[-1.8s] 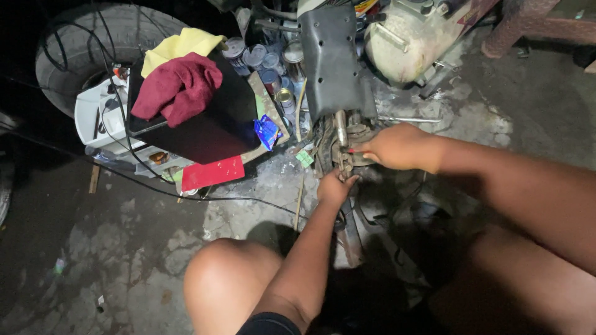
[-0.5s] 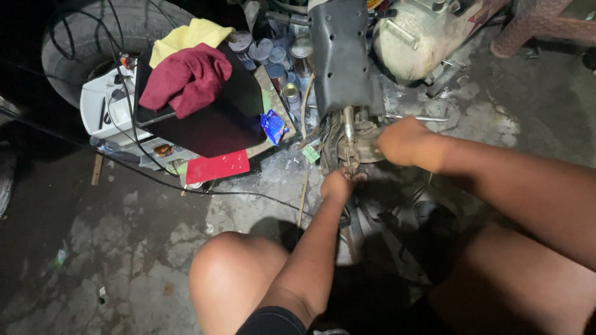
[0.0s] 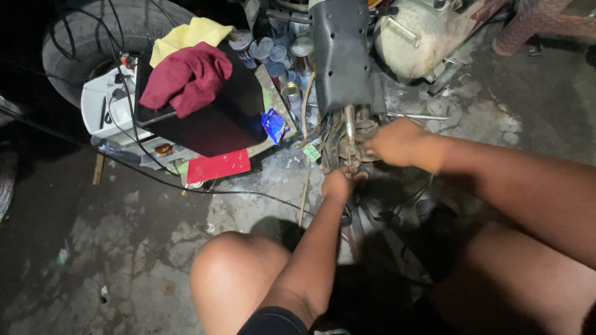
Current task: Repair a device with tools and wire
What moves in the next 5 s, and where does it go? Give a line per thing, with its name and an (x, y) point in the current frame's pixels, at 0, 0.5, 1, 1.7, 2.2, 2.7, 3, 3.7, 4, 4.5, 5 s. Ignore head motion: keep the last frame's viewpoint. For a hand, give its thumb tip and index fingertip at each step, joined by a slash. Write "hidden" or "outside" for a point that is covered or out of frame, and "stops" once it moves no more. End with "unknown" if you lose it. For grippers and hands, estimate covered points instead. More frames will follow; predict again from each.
red-handled brush: hidden (353, 142) (353, 143) (349, 142) (345, 142) (346, 143) (347, 143) (353, 140) (355, 139) (334, 145) (327, 142)
left hand: (358, 173)/(352, 177) (364, 172)/(352, 175) (363, 173)/(352, 174) (359, 192)/(345, 178) (364, 174)/(352, 176) (365, 173)/(350, 171) (363, 173)/(351, 172) (364, 174)/(349, 170) (363, 174)/(350, 170) (362, 181)/(351, 177) (360, 174)/(349, 174)
right hand: (370, 155)/(381, 155) (373, 149)/(386, 157) (368, 150)/(374, 151) (386, 138)/(394, 139) (357, 148)/(357, 145) (378, 144)/(392, 148) (360, 151)/(359, 150) (369, 148)/(379, 154) (376, 141)/(385, 148) (349, 152)/(344, 148) (344, 149)/(337, 144)

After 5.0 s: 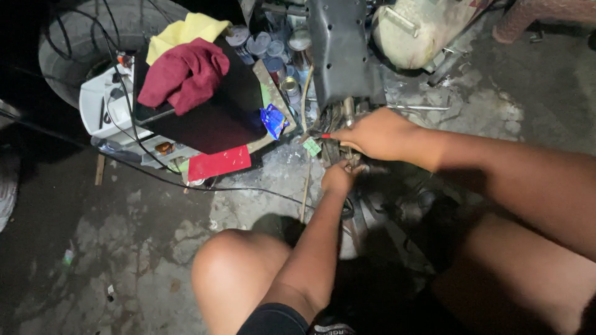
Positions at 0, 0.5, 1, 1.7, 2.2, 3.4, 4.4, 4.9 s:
red-handled brush: (327, 136) (336, 139) (351, 134) (360, 152) (364, 150) (388, 179) (423, 174) (402, 144)
green wire connector: (312, 146) (312, 146) (312, 146) (312, 146) (312, 146) (312, 146) (335, 136) (348, 131)
left hand: (361, 167)/(350, 168) (362, 165)/(352, 166) (358, 167)/(351, 169) (366, 172)/(355, 171) (363, 172)/(354, 174) (340, 178)/(339, 179) (344, 136)/(335, 135) (339, 129)/(347, 123)
right hand: (345, 142)/(337, 137) (354, 146)/(351, 142) (369, 142)/(386, 148) (370, 154)/(369, 152) (373, 152)/(373, 152) (392, 176)/(388, 177) (436, 170)/(425, 168) (403, 152)/(400, 147)

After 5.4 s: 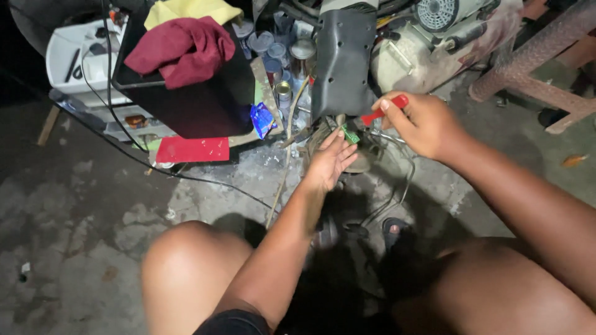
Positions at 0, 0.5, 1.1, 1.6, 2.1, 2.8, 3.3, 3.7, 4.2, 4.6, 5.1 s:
red-handled brush: (380, 112) (376, 122) (372, 120) (371, 124) (374, 124) (380, 122) (389, 152) (405, 166) (429, 169) (434, 170) (411, 163)
green wire connector: (350, 135) (354, 136) (351, 136) (352, 138) (352, 138) (354, 138) (339, 155) (326, 159) (322, 133) (334, 147) (316, 153)
left hand: (343, 134)/(341, 128) (347, 132)/(347, 127) (347, 131)/(347, 127) (349, 134)/(348, 129) (348, 133)/(348, 128) (350, 135)/(349, 129) (330, 134)/(341, 142) (320, 147)/(325, 146) (306, 123)/(321, 129) (327, 132)/(332, 137) (320, 154)/(317, 151)
right hand: (384, 103)/(378, 112) (359, 132)/(357, 124) (356, 132)/(356, 125) (358, 137)/(357, 131) (356, 134)/(358, 129) (360, 132)/(360, 127) (382, 177)/(393, 178) (400, 191)/(408, 196) (420, 195)/(425, 198) (422, 197)/(427, 203) (400, 191)/(418, 199)

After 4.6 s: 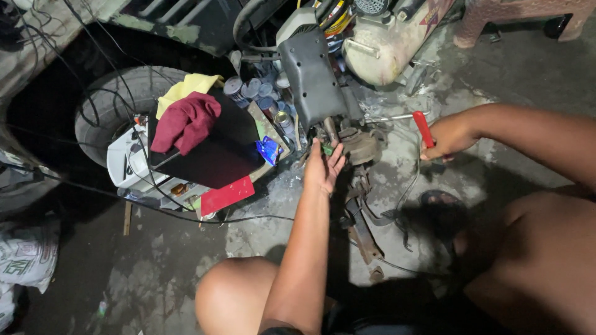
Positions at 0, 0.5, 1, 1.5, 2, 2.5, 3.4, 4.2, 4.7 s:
red-handled brush: (425, 131) (392, 134) (343, 129) (338, 144) (330, 146) (358, 170) (431, 139) (420, 146) (370, 124)
green wire connector: (328, 149) (318, 160) (323, 158) (323, 157) (322, 160) (316, 167) hidden hidden (304, 167)
left hand: (316, 138)/(325, 140) (321, 159)/(319, 157) (325, 157)/(321, 150) (325, 157)/(321, 150) (325, 157)/(321, 151) (309, 162)/(314, 165) (292, 148)/(304, 156) (294, 142)/(309, 138) (306, 133)/(320, 127)
right hand: (423, 161)/(434, 164) (391, 162)/(414, 163) (333, 145)/(328, 139) (334, 156)/(336, 153) (323, 153)/(320, 149) (367, 185)/(378, 187) (428, 158)/(437, 163) (419, 163)/(430, 170) (367, 139)/(391, 139)

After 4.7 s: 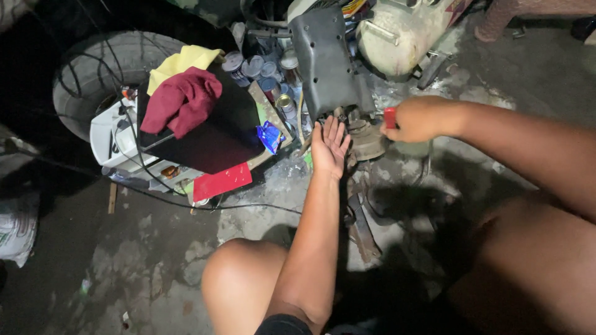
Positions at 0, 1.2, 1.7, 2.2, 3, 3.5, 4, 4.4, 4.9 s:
red-handled brush: (390, 119) (350, 117) (389, 139) (472, 140) (378, 161) (361, 154) (364, 162) (359, 150) (355, 121)
left hand: (316, 123)/(330, 117) (303, 120)/(324, 115) (334, 140)/(325, 150) (371, 167)/(353, 160) (355, 174)/(349, 176) (355, 176)/(352, 174) (357, 173)/(348, 167) stops
right hand: (386, 136)/(411, 138) (343, 125)/(346, 130) (384, 156)/(404, 158) (453, 147)/(476, 171) (374, 165)/(386, 159) (349, 156)/(343, 150) (353, 160)/(350, 155) (349, 152)/(350, 146) (343, 118)/(350, 130)

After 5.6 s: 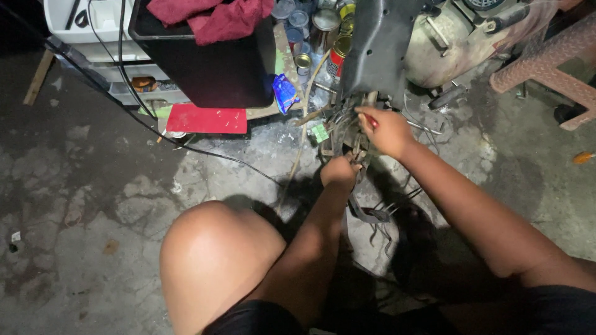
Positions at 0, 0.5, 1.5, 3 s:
red-handled brush: (369, 121) (361, 130) (354, 134) (350, 129)
right hand: (361, 118)/(358, 113) (353, 125)/(349, 119) (343, 133)/(337, 134) (341, 124)/(335, 123)

